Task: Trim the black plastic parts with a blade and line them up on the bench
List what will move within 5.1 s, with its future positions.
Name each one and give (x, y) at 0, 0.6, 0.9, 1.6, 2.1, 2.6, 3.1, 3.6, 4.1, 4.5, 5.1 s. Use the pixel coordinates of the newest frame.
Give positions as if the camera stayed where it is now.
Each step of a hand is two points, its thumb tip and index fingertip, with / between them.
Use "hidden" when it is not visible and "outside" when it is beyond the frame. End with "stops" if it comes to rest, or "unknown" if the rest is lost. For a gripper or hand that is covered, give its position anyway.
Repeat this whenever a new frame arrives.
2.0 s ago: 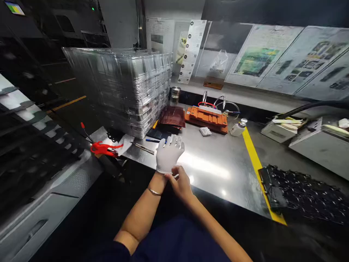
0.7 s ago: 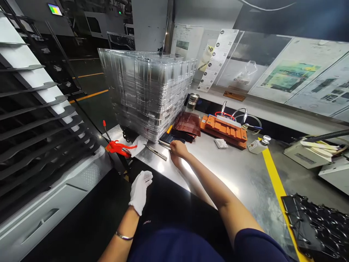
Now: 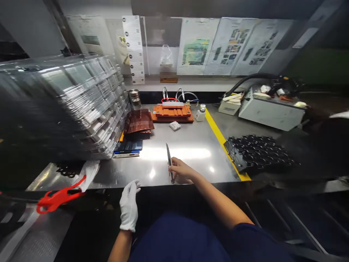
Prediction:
slim metal craft knife: (170, 162) (219, 165) (247, 166) (216, 182) (199, 186) (199, 170) (206, 174) (207, 174) (208, 175) (211, 180) (211, 179)
black ribbed plastic part: (233, 156) (233, 156) (232, 151) (194, 168) (184, 178) (182, 191) stops
left hand: (136, 183)/(137, 180) (177, 173)/(177, 169) (175, 174)/(176, 171) (175, 174)/(174, 178) (187, 187)/(185, 182) (183, 194)/(180, 188) stops

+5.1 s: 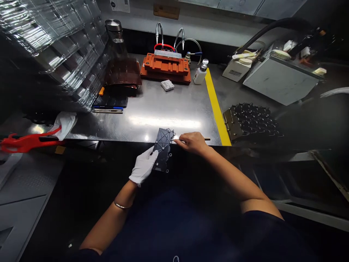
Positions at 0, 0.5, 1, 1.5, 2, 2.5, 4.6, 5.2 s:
slim metal craft knife: (192, 140) (191, 138) (189, 142) (189, 144) (190, 150) (190, 150) (173, 169) (166, 171)
black ribbed plastic part: (163, 149) (163, 149) (163, 148) (163, 149) (164, 148) (168, 166) hidden (139, 163)
left hand: (159, 151)/(160, 145) (159, 150)/(160, 145) (160, 149)/(159, 145) (160, 150)/(160, 145) (160, 150)/(160, 145) (161, 172)/(164, 164) unknown
right hand: (175, 141)/(182, 144) (174, 140)/(181, 143) (175, 140)/(183, 146) (176, 141)/(183, 148) (176, 143)/(181, 151) (180, 154)/(180, 153) (168, 171)/(166, 165) (160, 171)/(161, 165)

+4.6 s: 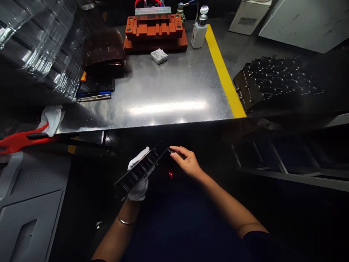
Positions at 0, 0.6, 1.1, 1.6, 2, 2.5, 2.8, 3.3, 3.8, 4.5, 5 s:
slim metal craft knife: (176, 152) (169, 154) (164, 157) (164, 157) (169, 160) (173, 150) (171, 174) (173, 160) (184, 153) (183, 150) (187, 154)
black ribbed plastic part: hidden (136, 149) (124, 161) (126, 159) (123, 155) (136, 159) (143, 160) (153, 162) (152, 179) (154, 183) (161, 177)
right hand: (170, 155)/(168, 148) (160, 155)/(163, 149) (163, 158)/(161, 159) (163, 158)/(162, 159) (167, 162)/(165, 160) (171, 154)/(169, 153) (169, 175)/(165, 172) (168, 162)/(165, 160) (180, 154)/(177, 152) (178, 150)/(176, 150) (176, 150)/(172, 152)

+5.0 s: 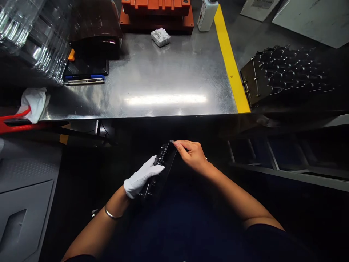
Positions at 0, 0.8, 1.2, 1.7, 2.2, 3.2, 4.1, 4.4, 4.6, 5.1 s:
slim metal craft knife: (186, 148) (195, 152) (195, 153) (186, 153) (194, 152) (185, 156) (188, 155) (178, 154) (177, 146) (182, 146)
black ribbed plastic part: (158, 172) (162, 158) (163, 160) (157, 159) (164, 172) (158, 173) (160, 146) (148, 153) (150, 154) (155, 162)
left hand: (164, 166)/(167, 160) (165, 168)/(152, 150) (166, 173)/(155, 150) (163, 166)/(155, 155) (157, 172)/(160, 163) (160, 169)/(161, 164) (146, 150)/(137, 142) (147, 151)/(150, 145) (148, 152)/(153, 146) (150, 155)/(156, 150)
right hand: (175, 144)/(171, 146) (177, 162)/(184, 159) (175, 168)/(188, 164) (182, 157)/(183, 161) (180, 155)/(183, 162) (173, 178)/(182, 166) (177, 147)/(176, 153) (175, 145)/(170, 147) (176, 146)/(170, 144) (179, 146)/(179, 150)

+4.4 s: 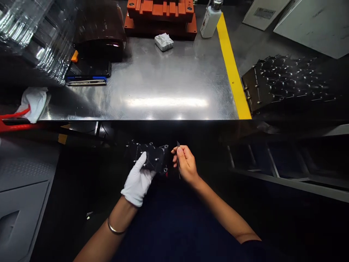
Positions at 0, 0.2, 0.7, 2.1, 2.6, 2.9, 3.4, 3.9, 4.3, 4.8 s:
slim metal craft knife: (178, 159) (177, 151) (182, 151) (180, 174) (187, 166) (190, 152) (179, 159) (181, 155) (174, 145) (181, 166)
black ribbed plastic part: (147, 156) (149, 158) (154, 166) (151, 164) (154, 165) (157, 172) (146, 157) (148, 158) (145, 159) (149, 163)
left hand: (147, 154)/(150, 148) (148, 155)/(152, 150) (150, 159)/(156, 153) (151, 166)/(154, 163) (152, 160)/(155, 161) (157, 160)/(173, 171) (153, 159)/(154, 156) (151, 158)/(154, 153) (148, 161)/(146, 160) (153, 169)/(153, 165)
right hand: (175, 150)/(170, 151) (176, 151)/(170, 148) (179, 151)/(179, 154) (168, 193)/(182, 183) (171, 180)/(184, 179) (179, 162)/(178, 143) (172, 159)/(170, 151) (171, 154)/(171, 158) (171, 148)/(171, 152) (163, 188)/(178, 178)

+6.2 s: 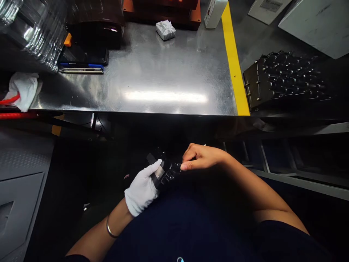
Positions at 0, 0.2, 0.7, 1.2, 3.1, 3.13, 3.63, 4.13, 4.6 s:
slim metal craft knife: (191, 157) (180, 154) (171, 151) (176, 151) (184, 155) (184, 154) (186, 158) stops
black ribbed plastic part: (162, 168) (155, 159) (146, 152) (149, 154) (135, 154) (138, 153) (136, 152) stops
left hand: (158, 160)/(163, 156) (148, 155)/(151, 150) (148, 157)/(147, 151) (147, 157)/(152, 146) (150, 158)/(146, 152) (149, 156)/(147, 151) (151, 158)/(148, 152) (153, 158)/(151, 152) (155, 159)/(152, 153)
right hand: (183, 171)/(186, 176) (180, 155)/(176, 164) (166, 151)/(163, 157) (173, 154)/(168, 155) (171, 152)/(169, 152) (172, 150)/(171, 149) (170, 155)/(170, 161) (169, 156)/(172, 165) (169, 157)/(172, 165)

